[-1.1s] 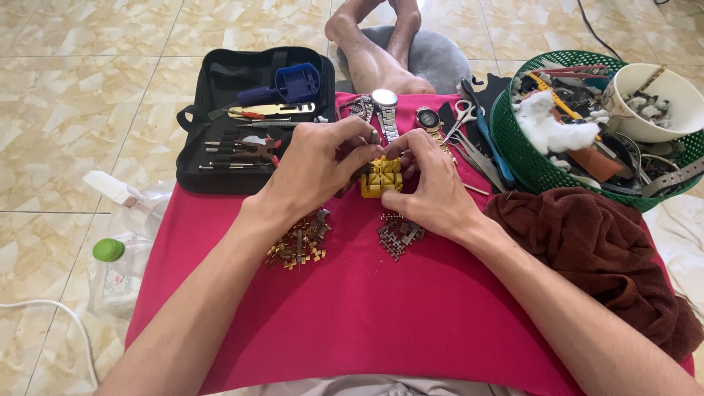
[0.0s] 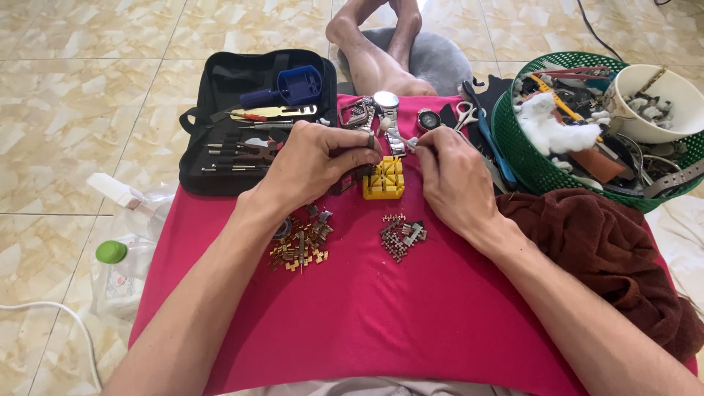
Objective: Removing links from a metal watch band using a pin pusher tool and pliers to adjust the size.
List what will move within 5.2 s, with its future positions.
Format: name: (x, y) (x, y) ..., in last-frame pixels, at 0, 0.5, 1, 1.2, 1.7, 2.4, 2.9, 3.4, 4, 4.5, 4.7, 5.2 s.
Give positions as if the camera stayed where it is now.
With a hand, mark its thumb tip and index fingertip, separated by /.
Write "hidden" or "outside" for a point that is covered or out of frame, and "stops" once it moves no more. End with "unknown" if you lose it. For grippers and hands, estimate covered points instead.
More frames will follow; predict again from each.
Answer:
small watchmaker's hammer: (421, 151) (404, 136) (407, 133) (416, 126) (406, 136) (401, 142) (415, 133) (412, 129) (402, 137) (409, 131) (400, 138) (402, 141)
left hand: (375, 157)/(380, 147) (373, 164)/(379, 149) (373, 164)/(377, 149) (372, 165)/(376, 150) (371, 166)/(377, 152) stops
right hand: (420, 150)/(417, 148) (424, 148)/(410, 140) (432, 143)/(415, 138) (435, 141)/(420, 134) (428, 145)/(415, 142) (422, 150)/(411, 146) (439, 145)/(420, 141) (436, 139)/(417, 134) (431, 146)/(421, 142) (435, 142)/(417, 137) (429, 145)/(416, 144) (431, 149)/(417, 145)

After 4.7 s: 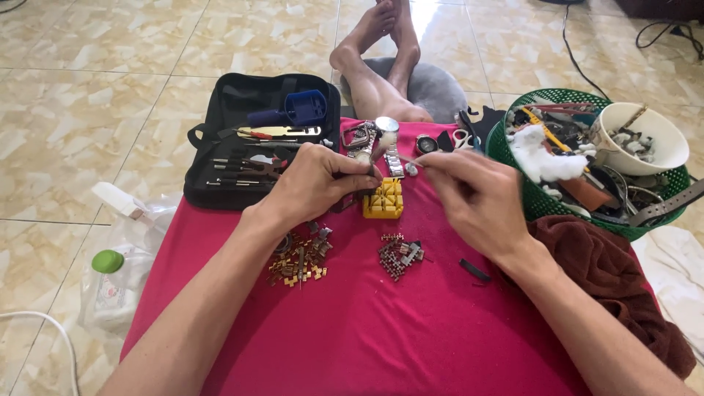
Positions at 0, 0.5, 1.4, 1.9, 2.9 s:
small watchmaker's hammer: (404, 157) (405, 160) (406, 154) (401, 157) (428, 142)
right hand: (430, 166)/(418, 164) (432, 169)/(419, 165) (432, 162)/(418, 160) (429, 166)/(418, 164) (450, 157)/(438, 152)

